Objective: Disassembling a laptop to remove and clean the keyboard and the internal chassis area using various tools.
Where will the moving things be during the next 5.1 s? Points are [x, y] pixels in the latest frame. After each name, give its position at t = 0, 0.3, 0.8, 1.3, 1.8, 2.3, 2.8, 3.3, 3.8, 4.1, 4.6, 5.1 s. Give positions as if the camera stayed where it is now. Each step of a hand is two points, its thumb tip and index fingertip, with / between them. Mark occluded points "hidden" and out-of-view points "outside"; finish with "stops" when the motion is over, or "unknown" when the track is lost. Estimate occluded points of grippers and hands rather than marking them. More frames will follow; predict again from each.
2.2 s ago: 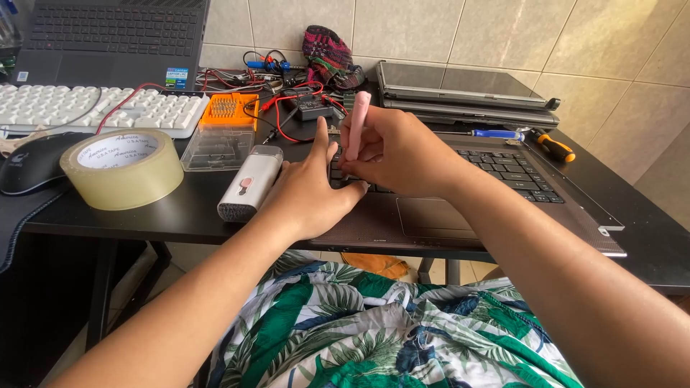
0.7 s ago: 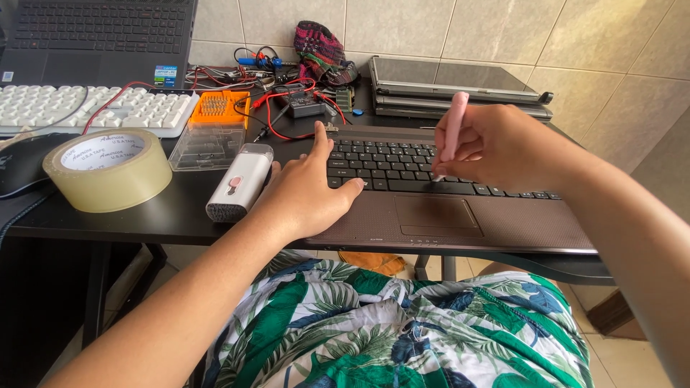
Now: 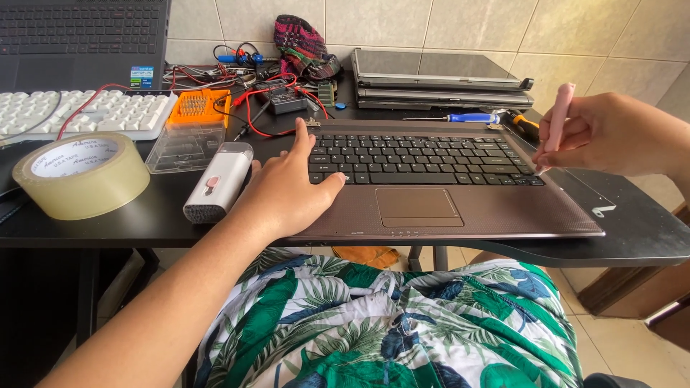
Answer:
pink pen-shaped cleaning tool: [556, 123] [516, 105] [336, 112] [333, 124] [395, 129] [496, 127] [556, 122] [451, 142] [406, 175] [387, 186] [319, 152] [279, 168]
left hand: [340, 175]/[302, 117] [315, 161]/[302, 116] [339, 184]/[296, 114] [348, 189]/[299, 113] [351, 187]/[295, 116] [351, 187]/[297, 119] [350, 186]/[298, 119] [409, 179]/[409, 164] [379, 169]/[380, 155] [378, 184]/[374, 111] [326, 159]/[331, 130] [285, 163]/[258, 193]
right hand: [543, 163]/[546, 157] [499, 149]/[518, 154] [304, 156]/[320, 142] [315, 172]/[321, 148] [374, 172]/[383, 157] [471, 174]/[487, 167] [535, 166]/[538, 153] [463, 104]/[438, 138] [401, 150]/[398, 210] [381, 140]/[315, 168] [467, 116]/[460, 127] [524, 122]/[523, 129]

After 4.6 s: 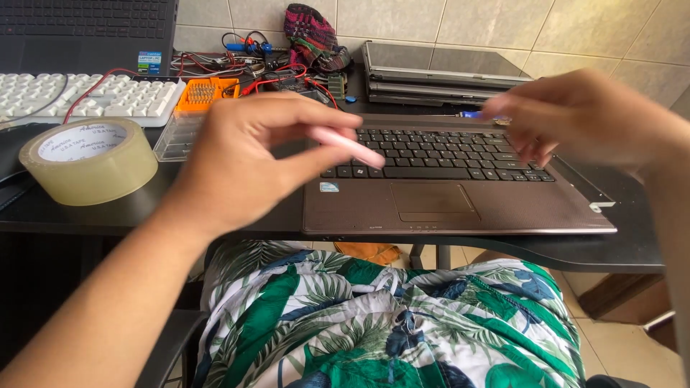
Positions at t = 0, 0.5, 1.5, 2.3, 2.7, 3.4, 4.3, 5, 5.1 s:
pink pen-shaped cleaning tool: [343, 145] [292, 161] [280, 157] stops
orange and black screwdriver: [538, 122] [534, 121] [548, 82] [530, 99] [526, 109] [541, 115] [560, 144] [543, 152] [542, 153]
left hand: [350, 153]/[357, 123] [300, 155]/[272, 185] [382, 232]/[383, 177] stops
right hand: [491, 114]/[481, 125] [541, 122]/[540, 129] [553, 60]/[539, 85] [520, 92]/[518, 102] [518, 100]/[513, 113] [526, 104]/[525, 117] [550, 140]/[545, 156] [538, 140]/[557, 169] [544, 143]/[561, 169]

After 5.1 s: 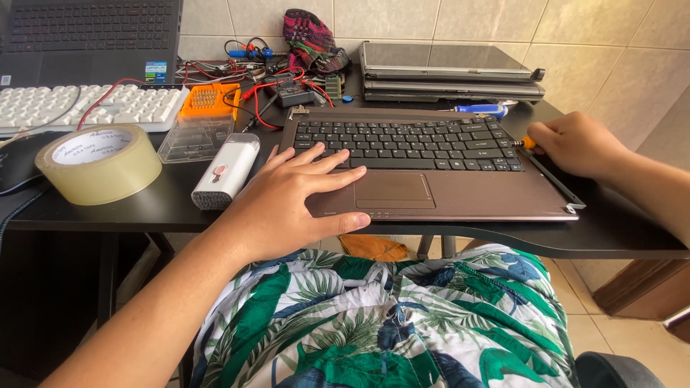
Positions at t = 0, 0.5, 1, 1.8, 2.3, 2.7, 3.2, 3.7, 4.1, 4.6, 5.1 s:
orange and black screwdriver: [533, 142] [537, 146] [535, 142] [543, 148] [552, 158] [548, 156] [564, 145] [555, 152] [548, 157] [543, 155] [543, 153]
right hand: [535, 132]/[553, 157] [537, 133]/[556, 158] [537, 123]/[572, 144] [542, 125]/[570, 150] [554, 136]/[590, 152] [546, 140]/[583, 152] [532, 142]/[563, 158] [521, 159]/[557, 180] [534, 146]/[538, 151] [542, 141]/[582, 146] [541, 146]/[575, 148]

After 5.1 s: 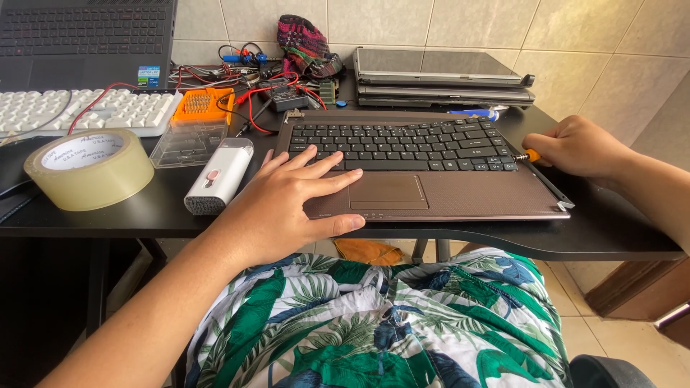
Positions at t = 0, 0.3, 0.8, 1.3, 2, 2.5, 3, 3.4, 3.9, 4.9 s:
orange and black screwdriver: [536, 155] [531, 155] [548, 90] [483, 82] [400, 72] [440, 24] [484, 85] [511, 122] [510, 121] [386, 73]
black laptop keyboard: [400, 147] [400, 147] [400, 147] [400, 147] [386, 131] [396, 112] [360, 60] [287, 60] [299, 102] [345, 154]
brown laptop base: [403, 171] [399, 171] [394, 164] [394, 163] [393, 166] [392, 185] stops
small metal screwdriver bit: hidden hidden hidden hidden hidden hidden [492, 157] [492, 157] [486, 157] [343, 129]
left hand: [358, 224]/[363, 174] [358, 224]/[361, 176] [359, 218]/[362, 175] [358, 215]/[361, 172] [360, 215]/[364, 172] [336, 171]/[300, 87] [262, 51]/[282, 58] [205, 71]/[217, 76] [209, 104]/[179, 101] [333, 125]/[328, 102]
right hand: [533, 149]/[566, 151] [531, 144]/[567, 146] [541, 61]/[587, 105] [434, 69]/[456, 112] [381, 93]/[413, 91] [422, 70]/[455, 51] [588, 69]/[585, 63] [497, 150]/[514, 148] [490, 154]/[514, 149] [363, 130]/[402, 106]

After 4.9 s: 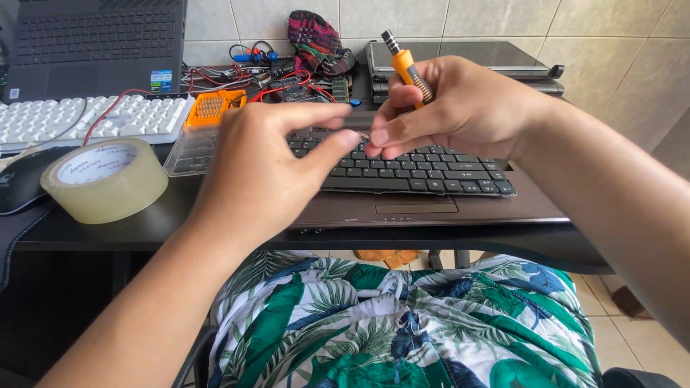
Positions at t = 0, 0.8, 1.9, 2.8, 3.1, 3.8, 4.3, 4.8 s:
orange and black screwdriver: [411, 75] [390, 121] [351, 118] [290, 100] [240, 102] [277, 129] stops
black laptop keyboard: [394, 167] [394, 167] [394, 167] [394, 167] [394, 167] [394, 167] [379, 167] [394, 169]
small metal screwdriver bit: [363, 136] [348, 114] hidden hidden hidden hidden hidden hidden
left hand: [354, 135]/[348, 109] [339, 115]/[347, 120] [314, 141]/[317, 110] [253, 93]/[262, 98] [229, 109]/[235, 107] [266, 117]/[272, 118] [220, 116]/[240, 115] [260, 198]/[265, 169]
right hand: [385, 137]/[428, 110] [385, 118]/[385, 152] [393, 134]/[388, 106] [369, 160]/[356, 106] [424, 166]/[411, 138] [455, 181]/[444, 150] [463, 195]/[444, 174] [460, 189]/[449, 162]

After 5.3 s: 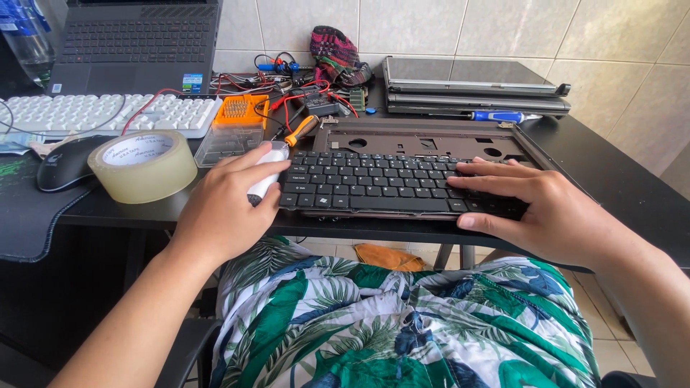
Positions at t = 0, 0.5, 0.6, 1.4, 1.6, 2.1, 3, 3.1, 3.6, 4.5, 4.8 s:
pink pen-shaped cleaning tool: [299, 187] [299, 187] [299, 187] [290, 209] [264, 186] [397, 121] [429, 135] [429, 143] [413, 174] [414, 194] [414, 195]
black laptop keyboard: [401, 184] [412, 175] [410, 175] [412, 174] [412, 174] [412, 164] stops
left hand: [273, 189]/[290, 166] [296, 202]/[300, 186] [296, 212]/[300, 198] [297, 238]/[293, 205] [258, 198]/[263, 185] [380, 142]/[371, 77] [403, 135]/[402, 121] [397, 143]/[398, 141] [372, 190]/[368, 192] [366, 221]/[364, 217] [367, 222]/[361, 219]
right hand: [465, 224]/[448, 179] [466, 206]/[459, 170] [467, 205]/[459, 170] [465, 203]/[458, 172] [466, 204]/[458, 172] [432, 176]/[439, 87] [438, 140]/[446, 122] [435, 150]/[438, 131] [430, 180]/[426, 158] [432, 200]/[423, 177] [430, 207]/[420, 180]

